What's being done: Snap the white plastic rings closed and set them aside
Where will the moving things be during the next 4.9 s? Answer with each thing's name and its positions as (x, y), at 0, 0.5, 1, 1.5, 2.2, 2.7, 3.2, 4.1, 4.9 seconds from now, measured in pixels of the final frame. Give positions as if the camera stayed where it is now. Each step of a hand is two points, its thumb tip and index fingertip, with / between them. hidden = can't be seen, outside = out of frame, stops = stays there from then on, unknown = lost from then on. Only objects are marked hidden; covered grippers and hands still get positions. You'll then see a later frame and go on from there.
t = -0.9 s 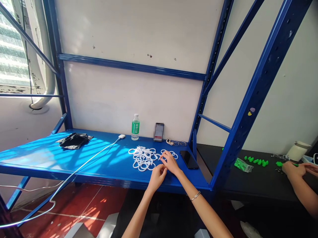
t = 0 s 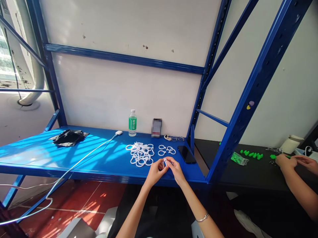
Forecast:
left hand: (168, 165)/(168, 163) (169, 166)/(168, 167) (168, 165)/(167, 162) (169, 165)/(168, 163) (169, 166)/(168, 166) (168, 163)/(168, 164) (166, 162)/(168, 164) (162, 159)/(163, 171) (168, 166)/(166, 162)

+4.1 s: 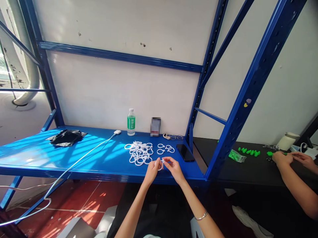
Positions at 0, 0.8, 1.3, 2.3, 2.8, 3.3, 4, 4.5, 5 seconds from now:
left hand: (160, 157)/(162, 169) (167, 164)/(165, 161) (167, 165)/(165, 162) (167, 166)/(165, 162) (165, 162)/(164, 155) (165, 164)/(165, 154) (166, 164)/(166, 156) stops

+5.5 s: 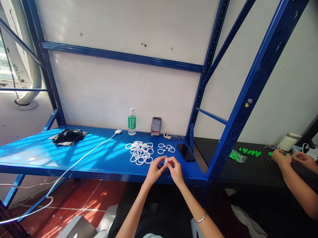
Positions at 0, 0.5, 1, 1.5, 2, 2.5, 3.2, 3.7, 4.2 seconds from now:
white plastic ring: (166, 161) (166, 162) (165, 162) (165, 162) (165, 162) (165, 154) (166, 156) stops
left hand: (167, 164)/(168, 157) (166, 162)/(168, 158) (166, 161)/(167, 159) (165, 161)/(166, 160) (164, 161)/(166, 161) (166, 157)/(167, 155) stops
right hand: (167, 161)/(167, 163) (167, 160)/(166, 159) (167, 160)/(165, 158) (166, 161)/(165, 159) (166, 160)/(165, 160) (165, 153)/(166, 153) (168, 154)/(168, 154) (167, 154)/(167, 155) (166, 156)/(166, 154)

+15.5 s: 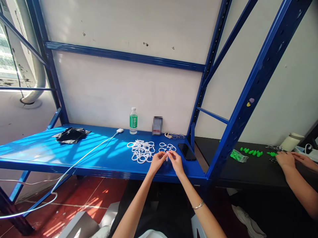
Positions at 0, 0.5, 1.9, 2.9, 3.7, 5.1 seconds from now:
right hand: (169, 153)/(166, 152) (169, 153)/(166, 152) (169, 153)/(167, 154) (169, 153)/(167, 153) (171, 153)/(169, 152) (170, 152)/(170, 158)

